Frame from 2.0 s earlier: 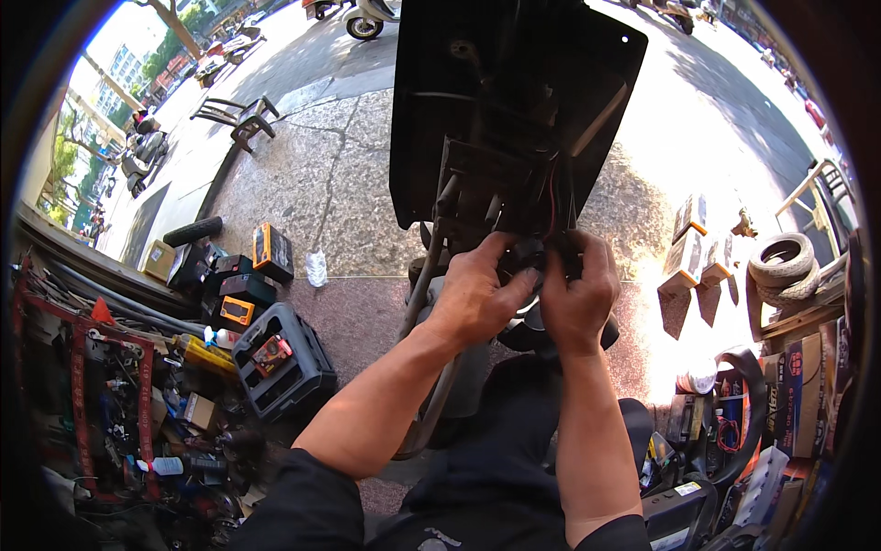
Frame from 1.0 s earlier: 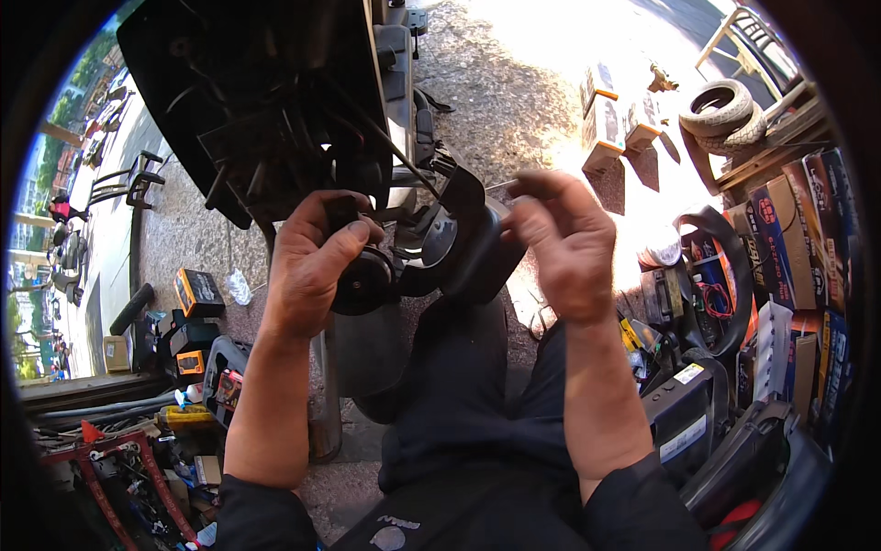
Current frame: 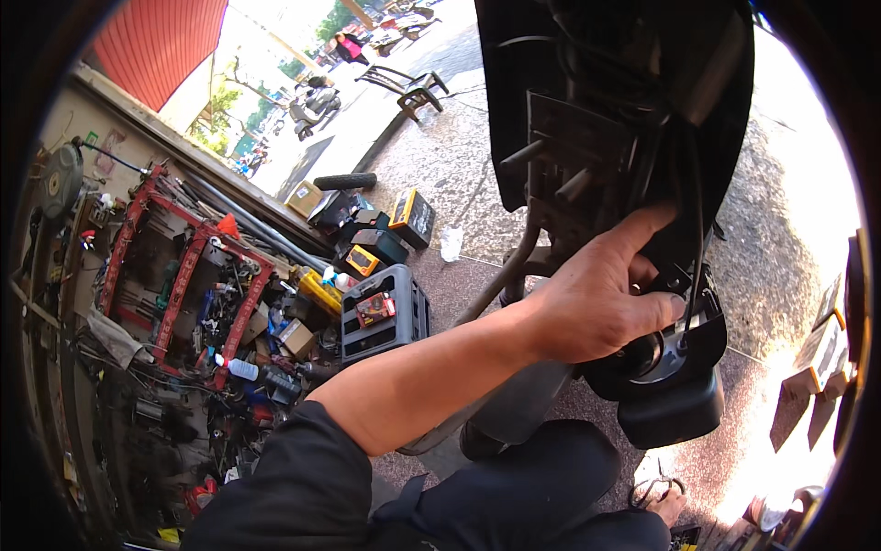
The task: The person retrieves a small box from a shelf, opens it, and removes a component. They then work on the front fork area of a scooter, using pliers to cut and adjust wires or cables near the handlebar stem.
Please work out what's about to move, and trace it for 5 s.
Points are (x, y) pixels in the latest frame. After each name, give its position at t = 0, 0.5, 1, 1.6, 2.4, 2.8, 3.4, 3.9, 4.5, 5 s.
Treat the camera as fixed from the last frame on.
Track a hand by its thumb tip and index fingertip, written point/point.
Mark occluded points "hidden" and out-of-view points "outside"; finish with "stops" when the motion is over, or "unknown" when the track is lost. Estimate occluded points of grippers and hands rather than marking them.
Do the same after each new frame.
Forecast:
black scissors: (658, 484) (694, 492) (749, 491) (695, 388) (684, 371) (692, 378) (687, 374) (676, 330) (669, 335) (684, 351)
round black horn with bracket: (633, 350) (623, 336) (614, 365) (638, 359) (637, 347) (644, 357) (641, 358) (637, 345) stops
left hand: (671, 313)/(663, 223) (669, 287)/(674, 279) (665, 310)/(675, 279) (676, 305)/(660, 247) (683, 283)/(675, 250) (687, 305)/(691, 277) (684, 309)/(691, 286) (677, 298)/(680, 267) (676, 299)/(679, 268) (674, 305)/(677, 276)
right hand: (658, 500)/(669, 494) (685, 498)/(691, 492) (720, 465)/(738, 431) (717, 396)/(744, 384) (722, 378)/(748, 368) (729, 381)/(752, 374) (725, 380)/(750, 380) (721, 357)/(753, 365) (715, 356)/(753, 368) (725, 369)/(753, 374)

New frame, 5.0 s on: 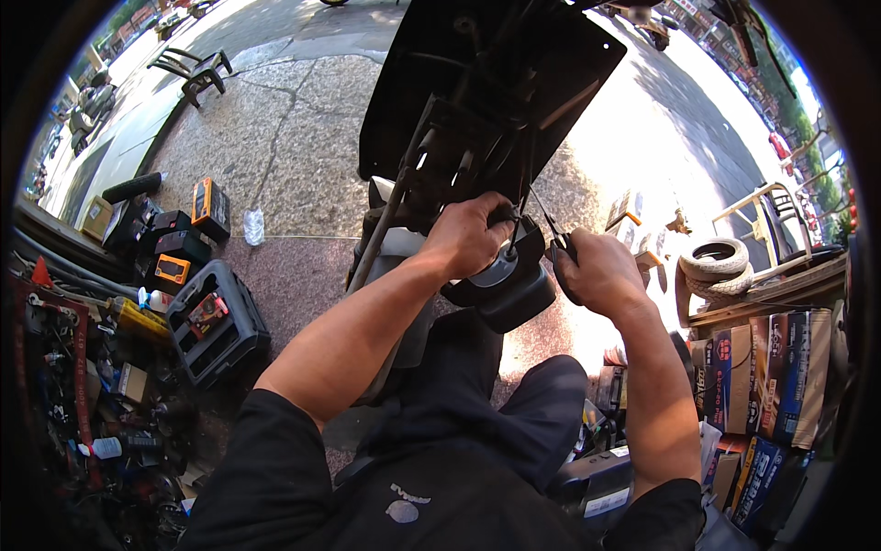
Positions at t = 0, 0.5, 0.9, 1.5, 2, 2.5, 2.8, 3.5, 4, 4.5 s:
black scissors: (557, 240) (549, 235) (544, 232) (586, 270) (586, 292) (542, 164) (587, 163) (607, 150) (606, 138) (561, 207)
round black horn with bracket: (485, 259) (483, 261) (483, 261) (503, 324) (531, 299) (484, 234) (512, 219) (527, 198) (530, 197) (536, 187)
left hand: (511, 227)/(506, 209) (511, 228)/(507, 214) (509, 227)/(505, 209) (546, 306)/(551, 292) (544, 276)/(545, 273) (491, 191)/(491, 188) (526, 175)/(530, 149) (548, 156)/(550, 155) (547, 152)/(549, 149) (544, 138)/(543, 138)
right hand: (559, 255)/(577, 255) (557, 264)/(581, 258) (553, 252)/(575, 250) (556, 286)/(568, 288) (556, 300)/(565, 303) (504, 171)/(517, 161) (548, 170)/(559, 163) (570, 163)/(583, 150) (574, 153)/(585, 140) (541, 217)/(551, 227)

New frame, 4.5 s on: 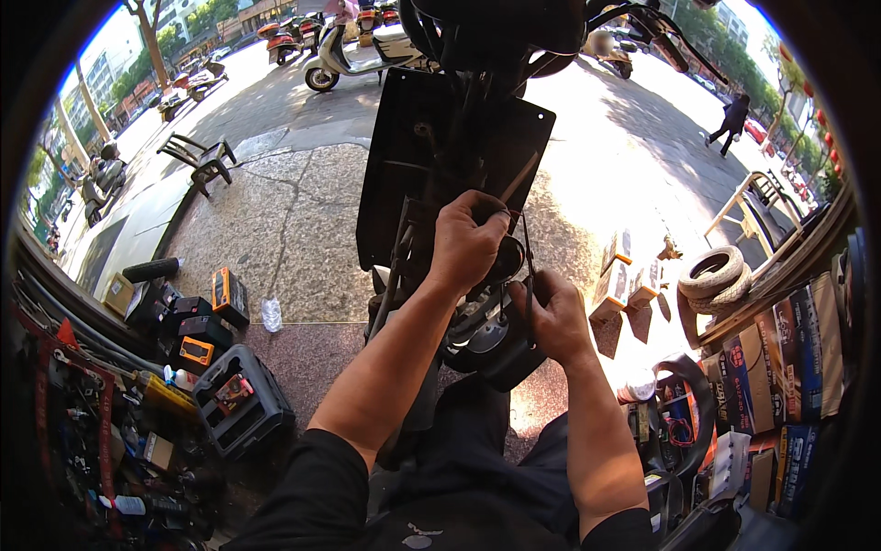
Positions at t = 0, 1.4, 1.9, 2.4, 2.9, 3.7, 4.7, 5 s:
black scissors: (530, 270) (529, 250) (530, 252) (531, 255) (534, 268) (536, 266) (538, 257) (538, 267)
left hand: (505, 214)/(504, 214) (509, 223)/(513, 222) (513, 225)/(515, 224) (514, 231)/(516, 228) (513, 227)/(515, 226) (510, 227)/(513, 227) (508, 222)/(514, 227) (519, 225)/(513, 232)
right hand: (512, 283)/(525, 289) (517, 278)/(543, 277) (520, 284)/(546, 281) (524, 290)/(548, 285) (516, 277)/(530, 302) (517, 273)/(528, 292) (540, 263)/(538, 297) (525, 274)/(535, 288)

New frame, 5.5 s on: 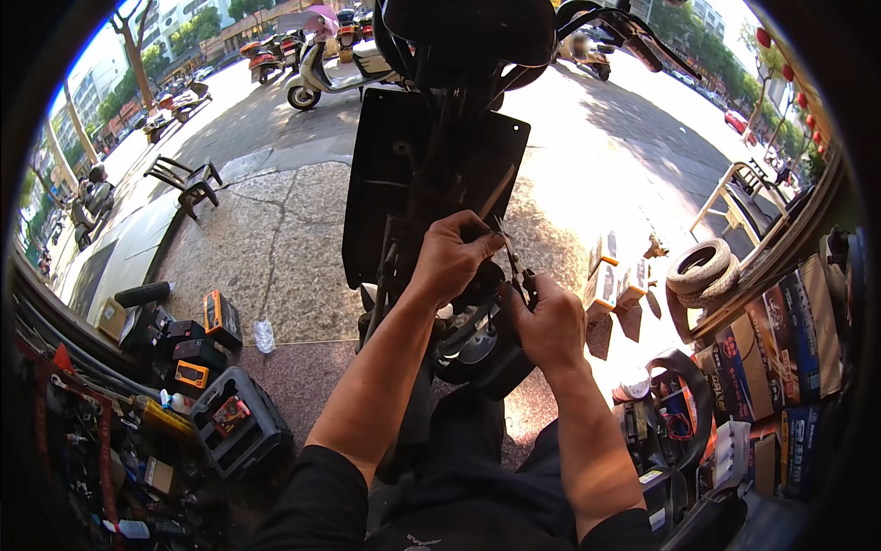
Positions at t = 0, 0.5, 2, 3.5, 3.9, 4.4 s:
black scissors: (516, 271) (518, 267) (514, 315) (514, 263) (511, 262) (518, 262)
round black horn with bracket: (485, 284) (484, 282) (464, 297) (475, 290) (474, 292) (480, 286)
left hand: (503, 238)/(494, 243) (505, 238)/(493, 243) (479, 257)/(477, 231) (488, 231)/(490, 230) stops
right hand: (505, 288)/(527, 293) (507, 289)/(532, 294) (509, 321)/(505, 348) (494, 283)/(518, 285) (493, 286)/(518, 288) (502, 295)/(529, 289)

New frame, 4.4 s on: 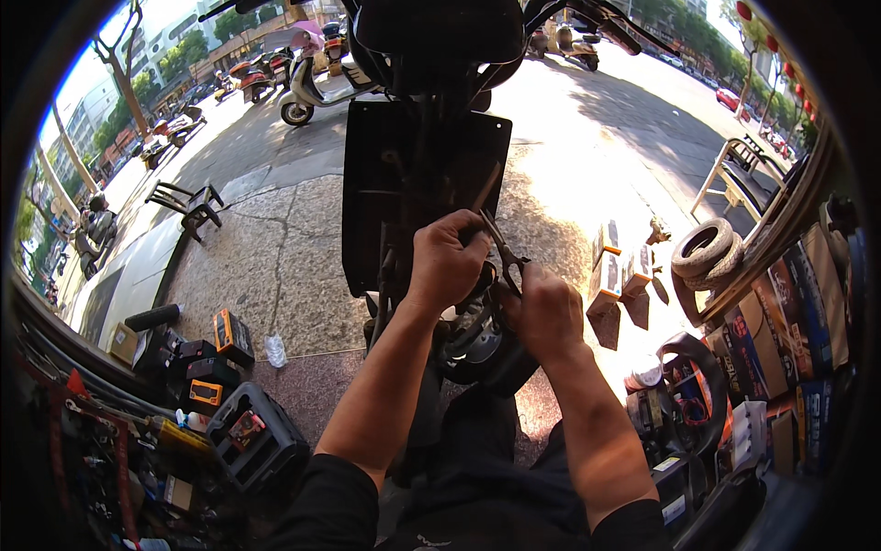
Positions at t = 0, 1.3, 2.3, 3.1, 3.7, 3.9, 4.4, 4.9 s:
black scissors: (507, 256) (512, 268) (524, 436) stops
round black horn with bracket: (478, 284) (473, 283) (481, 289) (486, 289) (503, 274) (516, 286) (533, 293) (477, 325)
left hand: (485, 233)/(487, 233) (482, 234)/(487, 237) (495, 244)/(500, 245) (496, 242)/(492, 246) (496, 224)/(498, 229) (493, 214)/(498, 217) (495, 270)/(484, 252) (462, 295)/(470, 286)
right hand: (501, 292)/(526, 283) (501, 278)/(506, 296) (515, 242)/(507, 240) (510, 228)/(507, 234) (493, 281)/(492, 263) (516, 289)/(510, 271) (539, 296)/(536, 274) (490, 334)/(490, 303)

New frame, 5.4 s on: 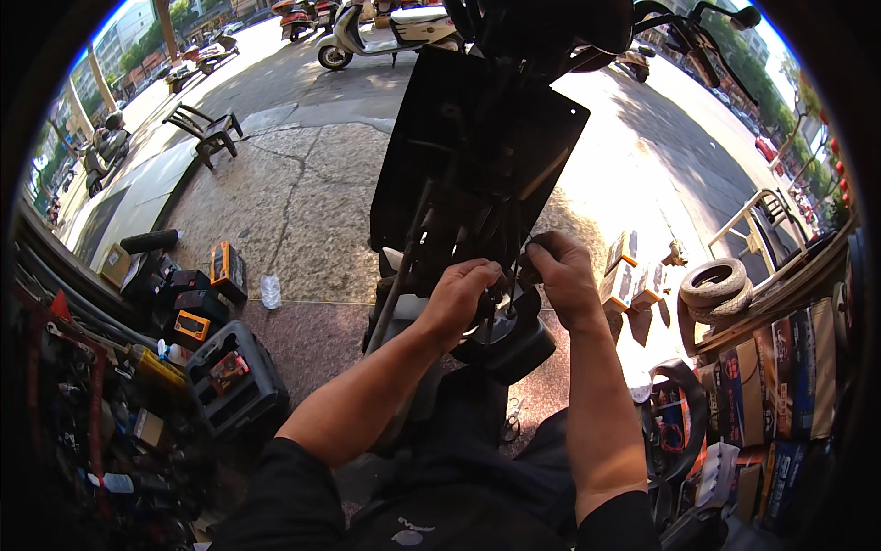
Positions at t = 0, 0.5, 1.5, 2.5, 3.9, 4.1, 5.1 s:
round black horn with bracket: (486, 303) (496, 293) (494, 274) (488, 277) (498, 269) (497, 267) (490, 267)
left hand: (493, 267)/(505, 276) (537, 234)/(537, 218) (521, 233)/(528, 226) (514, 234)/(522, 228) (516, 221)/(517, 216) (513, 219)/(514, 214) (514, 201)/(511, 201)
right hand: (529, 245)/(524, 243) (553, 237)/(546, 228) (545, 233)/(542, 232) (542, 239)/(546, 235) (534, 229)/(532, 227) (534, 229)/(531, 228) (540, 210)/(533, 200)

